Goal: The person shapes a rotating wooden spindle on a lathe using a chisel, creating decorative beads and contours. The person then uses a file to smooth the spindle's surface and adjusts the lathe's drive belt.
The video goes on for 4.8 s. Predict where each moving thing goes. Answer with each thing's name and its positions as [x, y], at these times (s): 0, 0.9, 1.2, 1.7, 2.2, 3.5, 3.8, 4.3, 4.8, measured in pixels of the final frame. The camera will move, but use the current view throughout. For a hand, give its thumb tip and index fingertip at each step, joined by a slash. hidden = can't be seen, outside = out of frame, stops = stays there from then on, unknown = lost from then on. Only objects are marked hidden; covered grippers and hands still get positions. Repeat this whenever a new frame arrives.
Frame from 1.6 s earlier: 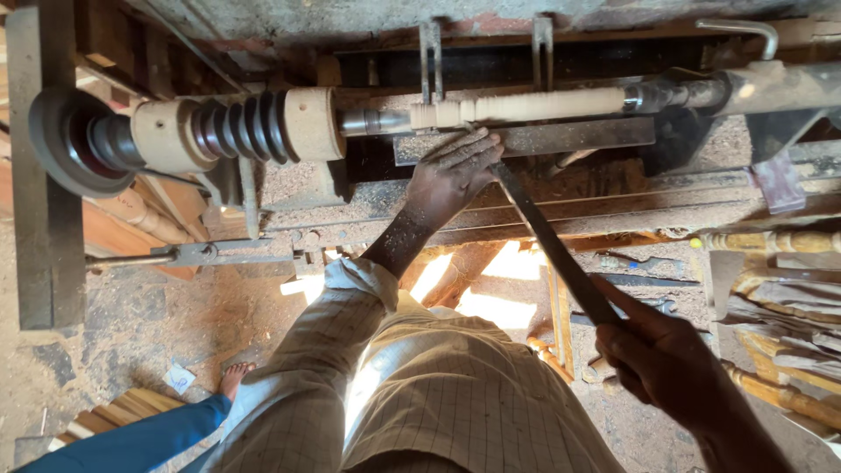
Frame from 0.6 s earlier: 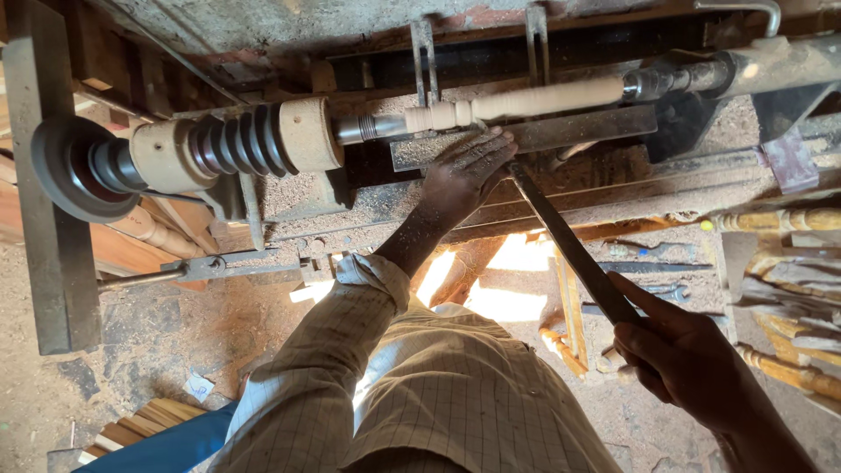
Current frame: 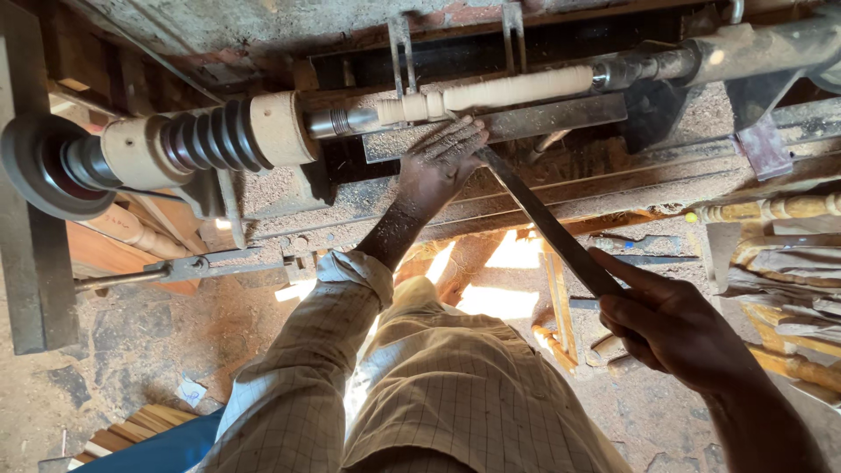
long dark metal chisel: [549, 229] [572, 186] [576, 203] [573, 216] [569, 206] [557, 217] [571, 216] [552, 215] [564, 214]
left hand: [488, 158]/[491, 118] [499, 133]/[495, 102] [519, 146]/[517, 110] [543, 147]/[559, 108] [541, 139]/[558, 100] [524, 152]/[541, 108] [534, 143]/[547, 108] [525, 146]/[543, 110] [532, 146]/[546, 112]
right hand: [605, 300]/[595, 259] [659, 261]/[637, 219] [646, 292]/[633, 249] [595, 319]/[612, 264] [593, 309]/[610, 253] [580, 318]/[592, 269] [607, 315]/[607, 259] [575, 323]/[589, 268] [597, 321]/[602, 275]

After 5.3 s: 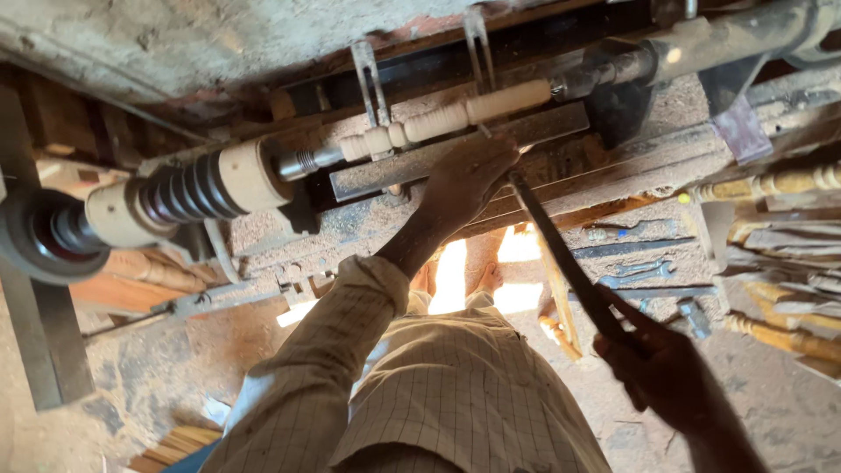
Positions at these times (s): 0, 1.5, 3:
long dark metal chisel: [557, 247] [566, 230] [480, 250]
left hand: [514, 179]/[519, 157] [521, 176]/[521, 149] [465, 183]/[487, 151]
right hand: [595, 339]/[603, 292] [621, 323]/[622, 277] [467, 348]/[504, 306]

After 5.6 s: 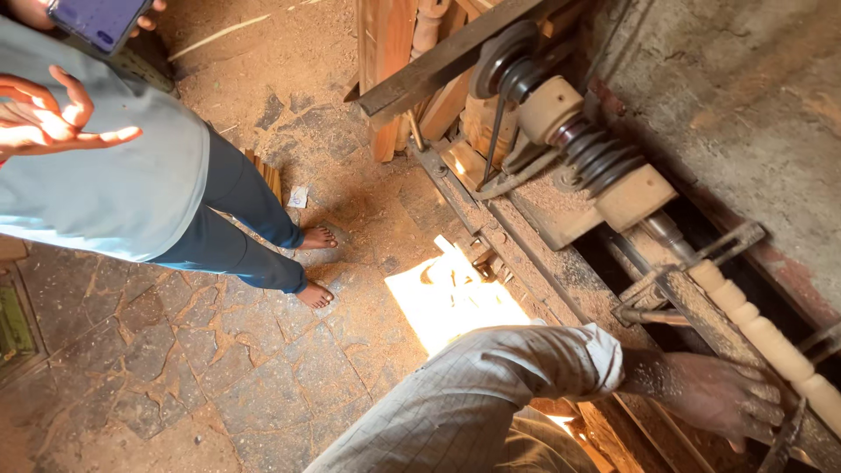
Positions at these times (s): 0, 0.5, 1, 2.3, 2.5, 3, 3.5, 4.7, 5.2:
long dark metal chisel: [781, 447] [772, 420] hidden [653, 470] [657, 468] [662, 467] [658, 465] [675, 472] [646, 442]
left hand: [738, 446]/[802, 457] [718, 418]/[779, 424] [671, 394]/[720, 399] [703, 415]/[758, 416] [708, 417]/[764, 417] [711, 419]/[758, 411] [713, 415]/[745, 411] [712, 403]/[750, 409] [705, 389]/[747, 411]

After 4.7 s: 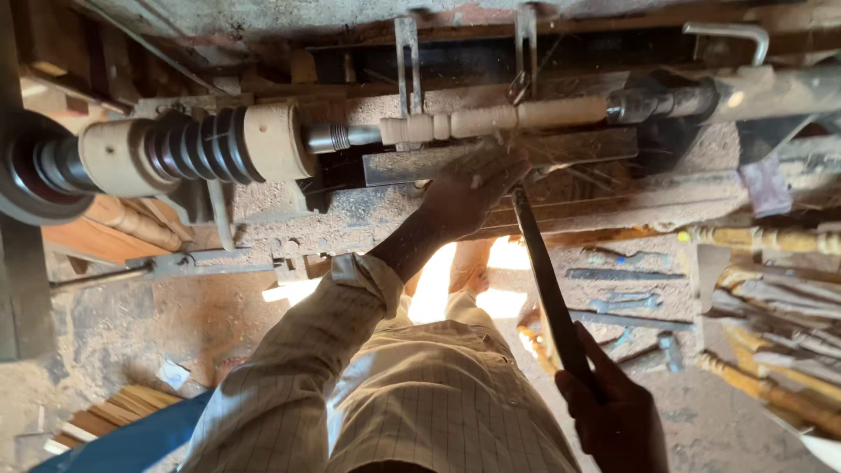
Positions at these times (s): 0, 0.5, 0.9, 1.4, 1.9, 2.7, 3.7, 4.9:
long dark metal chisel: [539, 256] [506, 266] [539, 260] [606, 239] [528, 265] [575, 252] [529, 259] [527, 265]
left hand: [510, 185]/[526, 165] [498, 182]/[526, 168] [508, 177]/[533, 165] [530, 174]/[541, 154] [508, 183]/[532, 167] [521, 171]/[541, 155] [506, 179]/[536, 167] [505, 186]/[523, 168]
right hand: [562, 372]/[579, 332] [485, 375]/[525, 337] [542, 380]/[573, 334] [679, 338]/[670, 291] [528, 380]/[557, 340] [622, 369]/[628, 320] [534, 382]/[560, 338] [529, 380]/[557, 340]

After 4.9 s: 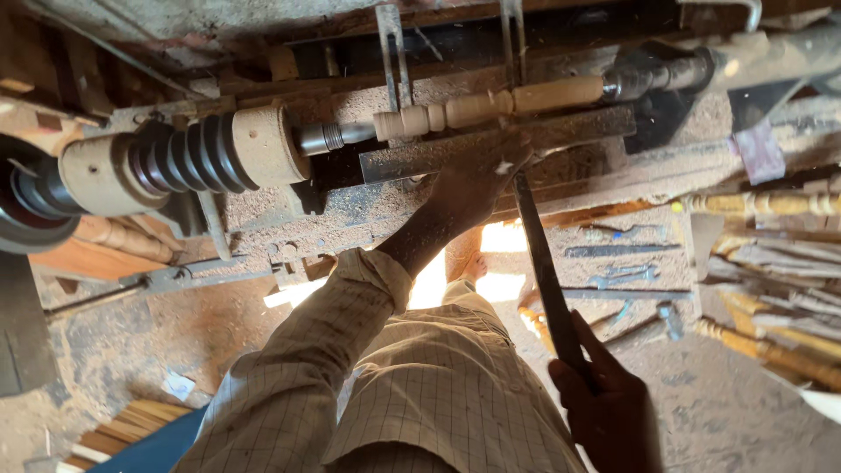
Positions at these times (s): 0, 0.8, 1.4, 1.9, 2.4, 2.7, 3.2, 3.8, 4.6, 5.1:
long dark metal chisel: [539, 248] [565, 246] [600, 224] [523, 254] [532, 255] [549, 249] [528, 257] [555, 235] [557, 229] [572, 250]
left hand: [509, 169]/[527, 149] [517, 162]/[533, 143] [522, 165]/[533, 142] [498, 168]/[534, 153] [506, 169]/[538, 152] [507, 168]/[537, 147] [476, 186]/[498, 171] [477, 169]/[501, 153] [469, 166]/[495, 149] [511, 180]/[526, 162]
right hand: [552, 363]/[575, 320] [598, 355]/[607, 308] [670, 304]/[661, 269] [521, 371]/[554, 329] [530, 368]/[563, 324] [571, 363]/[589, 315] [569, 374]/[581, 324] [619, 335]/[613, 281] [627, 323]/[618, 268] [629, 355]/[628, 303]

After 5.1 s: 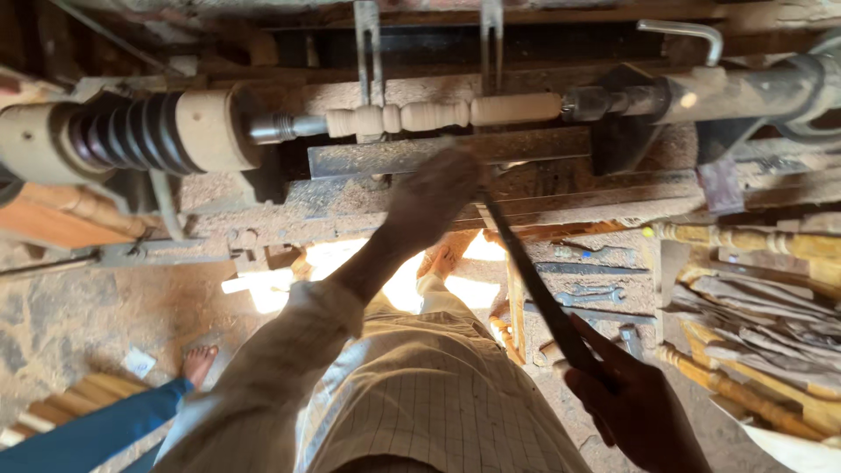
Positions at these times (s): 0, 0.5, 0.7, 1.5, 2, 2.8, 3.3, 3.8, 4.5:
long dark metal chisel: [522, 261] [557, 244] [555, 237] [575, 242] [548, 258] [511, 262] [566, 256] [612, 235] [511, 260]
left hand: [472, 187]/[486, 169] [509, 181]/[519, 157] [505, 179]/[521, 162] [518, 175]/[548, 162] [522, 179]/[549, 166] [528, 182]/[551, 170] [523, 180]/[549, 167] [516, 164]/[542, 151] [512, 174]/[545, 158]
right hand: [563, 370]/[571, 319] [605, 347]/[609, 301] [607, 351]/[611, 302] [621, 348]/[626, 304] [555, 369]/[580, 334] [466, 360]/[514, 328] [594, 378]/[612, 329] [665, 308]/[657, 267] [480, 363]/[523, 331]

